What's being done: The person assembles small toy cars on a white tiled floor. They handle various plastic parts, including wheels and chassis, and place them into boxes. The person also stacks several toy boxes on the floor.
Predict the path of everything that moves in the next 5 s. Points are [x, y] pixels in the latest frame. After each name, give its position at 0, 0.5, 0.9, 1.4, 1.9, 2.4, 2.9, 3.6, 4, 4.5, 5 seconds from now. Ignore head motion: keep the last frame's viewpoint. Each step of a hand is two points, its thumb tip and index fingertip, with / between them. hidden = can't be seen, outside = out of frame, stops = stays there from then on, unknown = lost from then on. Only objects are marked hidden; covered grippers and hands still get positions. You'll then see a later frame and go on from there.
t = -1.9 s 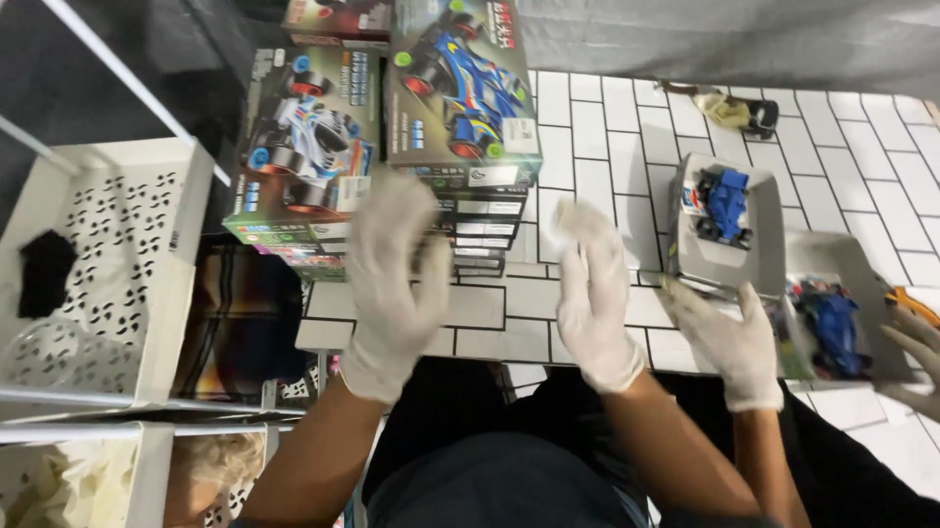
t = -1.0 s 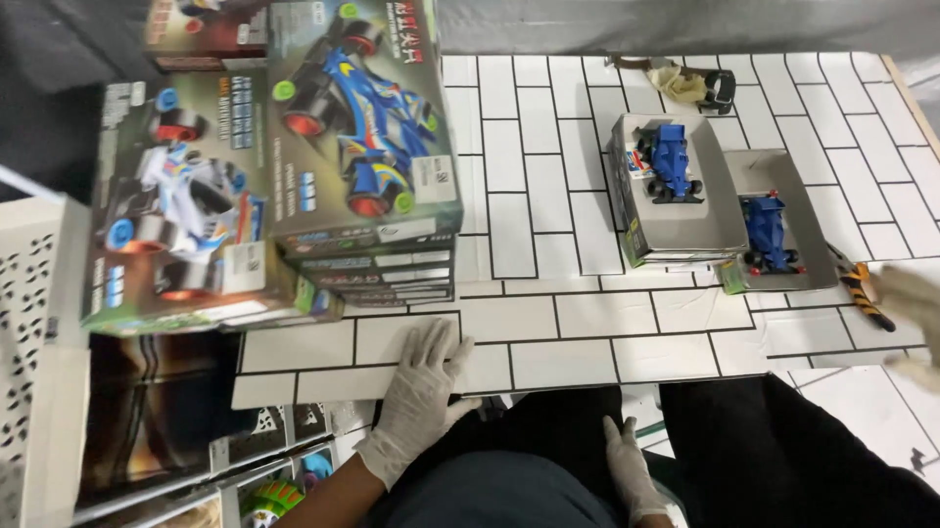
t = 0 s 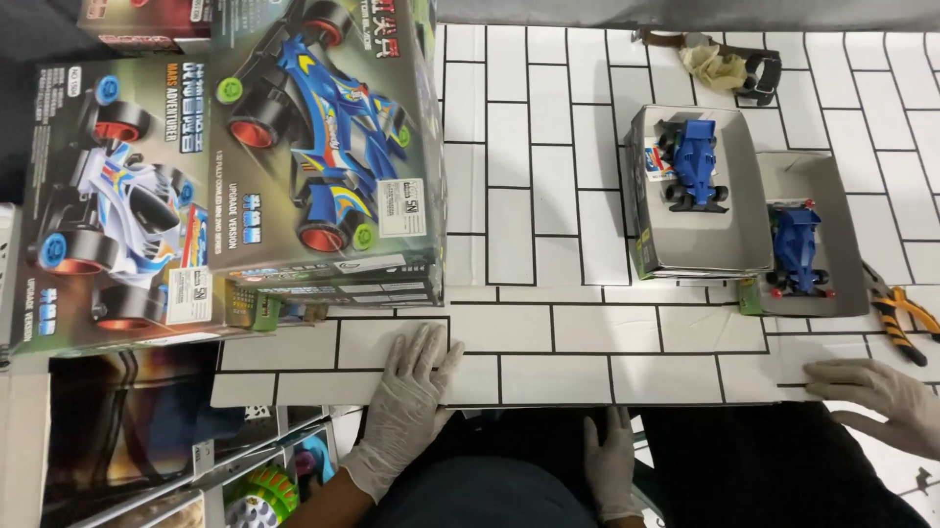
left hand: [455, 411]/[462, 343] [459, 414]/[462, 345] [459, 412]/[461, 345] [460, 410]/[461, 345] [458, 411]/[461, 345] [460, 411]/[460, 346] [472, 414]/[460, 345] outside/[422, 426] [446, 399]/[469, 372] [496, 391]/[511, 365] [558, 367]/[570, 347]
right hand: [588, 420]/[612, 403] [594, 411]/[594, 404] [594, 410]/[597, 402] [594, 406]/[603, 398] [593, 406]/[597, 398] [592, 404]/[596, 399] [594, 404]/[606, 393] [610, 435]/[608, 456] [598, 455]/[601, 441] [600, 481]/[598, 470] [604, 492]/[609, 499]

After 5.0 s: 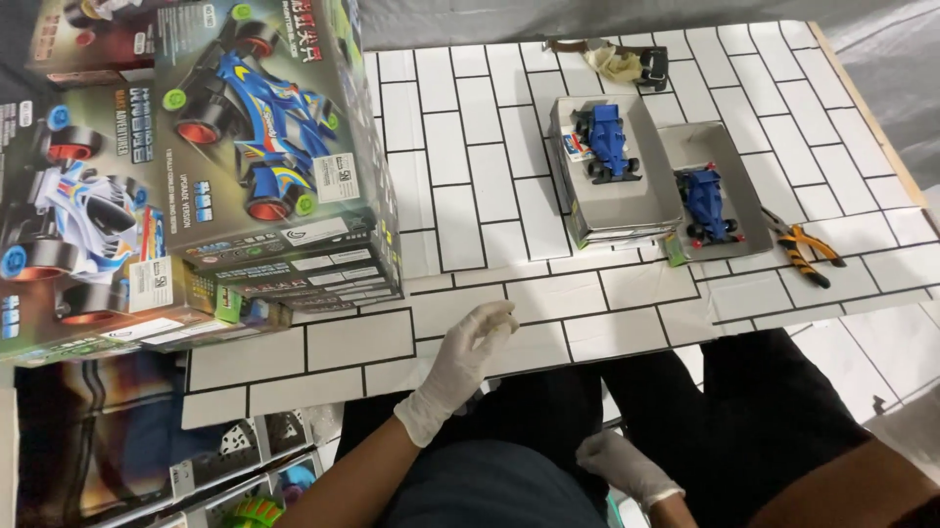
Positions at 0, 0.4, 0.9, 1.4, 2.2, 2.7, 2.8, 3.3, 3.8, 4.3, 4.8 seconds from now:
open gray cardboard tray: [614, 170] [614, 170] [614, 170] [613, 169] [494, 279] [533, 278] [537, 273] [491, 261] stops
blue toy car body shell: [607, 141] [607, 141] [607, 141] [598, 139] [478, 251] [499, 264] [509, 263] [478, 287] [473, 291] [499, 253] [496, 257]
black toy car chassis: [602, 151] [602, 151] [602, 151] [595, 148] [477, 262] [506, 271] [518, 268] [481, 279] [474, 282] [496, 260] [495, 263]
colorful sticker sheet: [576, 145] [576, 145] [576, 145] [571, 146] [446, 260] [474, 293] [483, 292] [496, 314] [493, 316] stops
left hand: [505, 327]/[515, 310] [519, 327]/[525, 311] [540, 316]/[544, 299] [506, 292]/[511, 279] [461, 295]/[419, 254] [467, 317]/[439, 271] [470, 319]/[446, 272] [505, 388]/[482, 331] [461, 350]/[455, 308] [447, 312]/[446, 281] [501, 245]/[500, 248]
right hand: [580, 458]/[585, 463] [582, 457]/[580, 463] [623, 217]/[600, 264] [626, 220]/[615, 232] [518, 351]/[523, 393] [607, 308]/[611, 308] [619, 293]/[620, 290] [536, 191]/[535, 182] [466, 340]/[473, 273] [509, 263]/[509, 245] [516, 278]/[519, 257]

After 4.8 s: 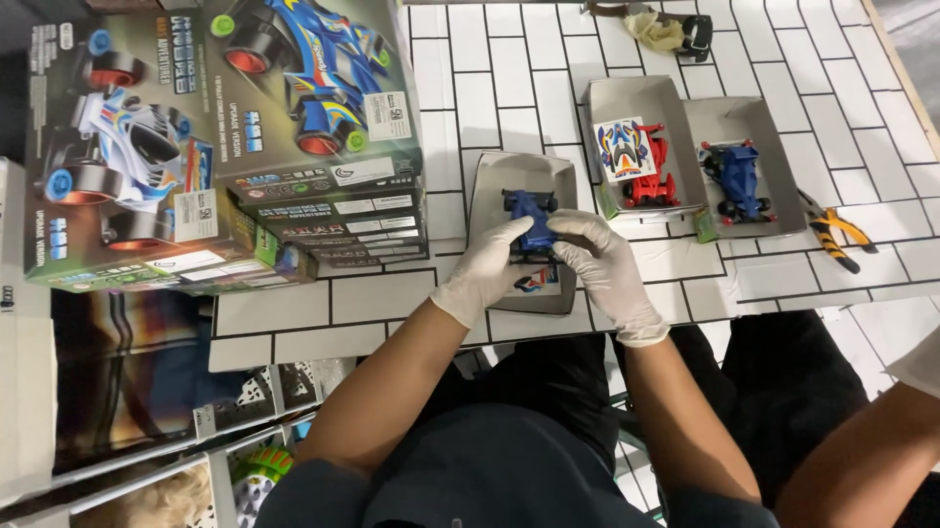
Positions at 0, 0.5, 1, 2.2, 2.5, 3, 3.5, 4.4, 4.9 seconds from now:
blue toy car body shell: [530, 223] [523, 214] [518, 205] [570, 213] [550, 222] [549, 213] stops
black toy car chassis: [529, 229] [519, 222] [513, 213] [502, 218] [503, 220] [525, 263] [543, 268] [494, 219] [494, 219]
left hand: [535, 212]/[531, 217] [542, 216]/[517, 208] [540, 205]/[511, 195] [496, 218]/[483, 205] [509, 223]/[495, 206] [546, 227]/[528, 212] [534, 224]/[524, 224] [564, 236]/[556, 235] [558, 242]/[569, 242]
right hand: [551, 244]/[555, 223] [535, 260]/[557, 251] [539, 246]/[550, 245] [581, 243]/[586, 240] [547, 252]/[558, 225] [547, 231]/[539, 249] [595, 246]/[586, 263] [561, 266]/[565, 251] [553, 260]/[557, 250]

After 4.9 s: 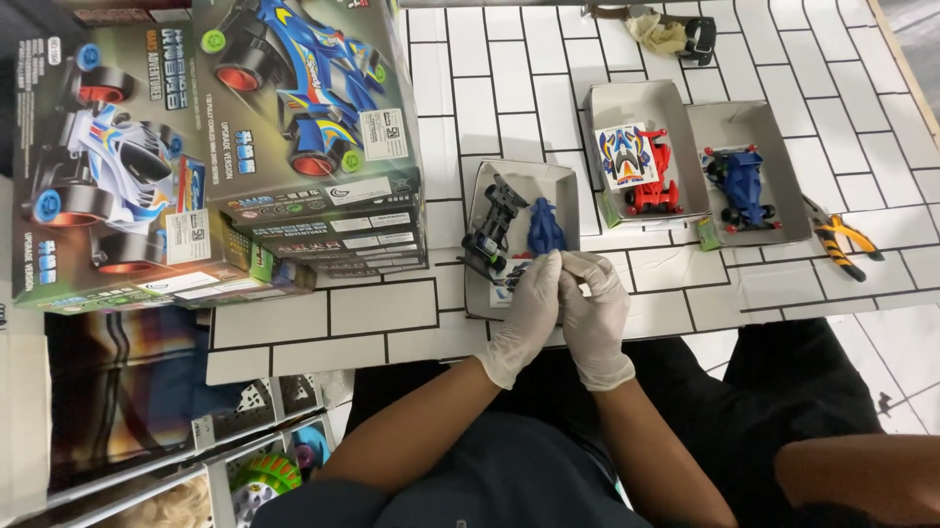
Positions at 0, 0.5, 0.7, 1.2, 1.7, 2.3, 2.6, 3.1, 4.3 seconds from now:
left hand: [559, 251]/[569, 250] [552, 242]/[561, 248] [553, 236]/[561, 244] [558, 231]/[562, 244] [517, 227]/[511, 205] [495, 200]/[484, 188] [493, 194]/[480, 188] [486, 185]/[472, 184] [530, 286]/[540, 269]
right hand: [553, 270]/[557, 260] [547, 268]/[549, 257] [547, 262]/[549, 254] [550, 256]/[554, 248] [569, 266]/[563, 257] [533, 273]/[531, 262] [490, 257]/[508, 203] [481, 265]/[492, 208] [548, 292]/[545, 275]

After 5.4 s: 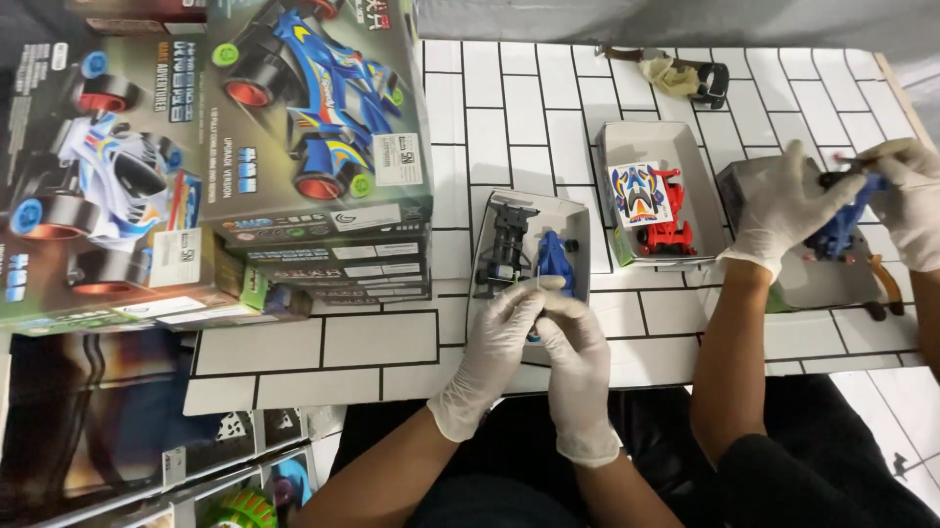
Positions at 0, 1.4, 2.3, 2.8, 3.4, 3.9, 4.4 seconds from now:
small black toy wheel: hidden [538, 302] [529, 296] [504, 277] [502, 297] [504, 298] [514, 285]
left hand: [542, 298]/[560, 292] [548, 304]/[560, 316] [542, 294]/[554, 307] [510, 278]/[529, 272] [516, 305]/[524, 290] [518, 305]/[527, 289] [502, 280]/[530, 272]
right hand: [544, 322]/[552, 297] [541, 322]/[540, 354] [540, 332]/[527, 348] [560, 334]/[547, 310] [560, 286]/[568, 286] [564, 252]/[580, 240] [541, 284]/[544, 278]

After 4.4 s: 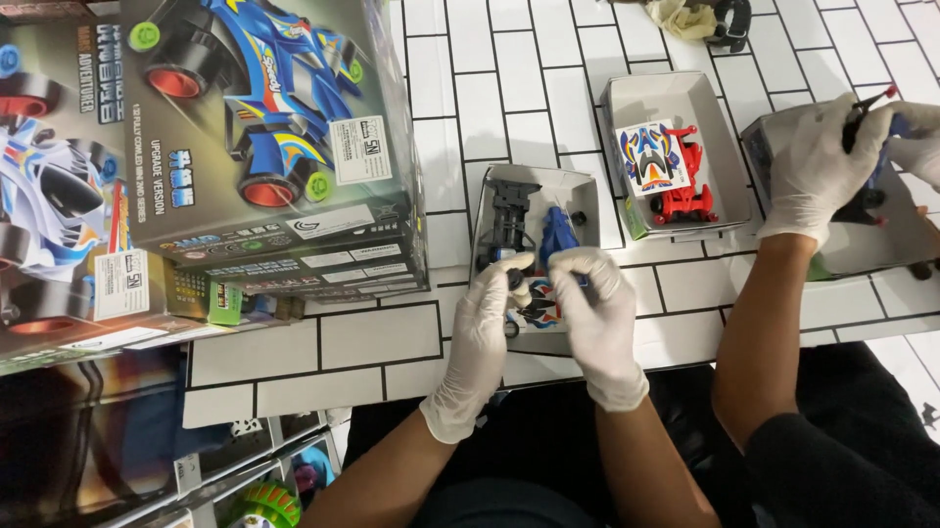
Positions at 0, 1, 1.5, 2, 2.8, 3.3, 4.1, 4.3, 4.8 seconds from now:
small black toy wheel: [514, 277] hidden hidden [539, 290] [522, 283] [520, 292] [532, 287] [531, 291] hidden
left hand: [500, 273]/[530, 260] [570, 271]/[578, 261] [546, 291]/[546, 269] [545, 287]/[559, 283] [527, 287]/[545, 270] [518, 297]/[527, 275] [540, 292]/[539, 275] [536, 296]/[538, 277] [491, 307]/[495, 287]
right hand: [544, 272]/[546, 266] [551, 290]/[565, 276] [544, 294]/[552, 286] [542, 288]/[553, 290] [576, 303]/[570, 281] [581, 303]/[582, 284] [557, 307]/[564, 281] [552, 315]/[568, 292] [554, 270]/[560, 269]

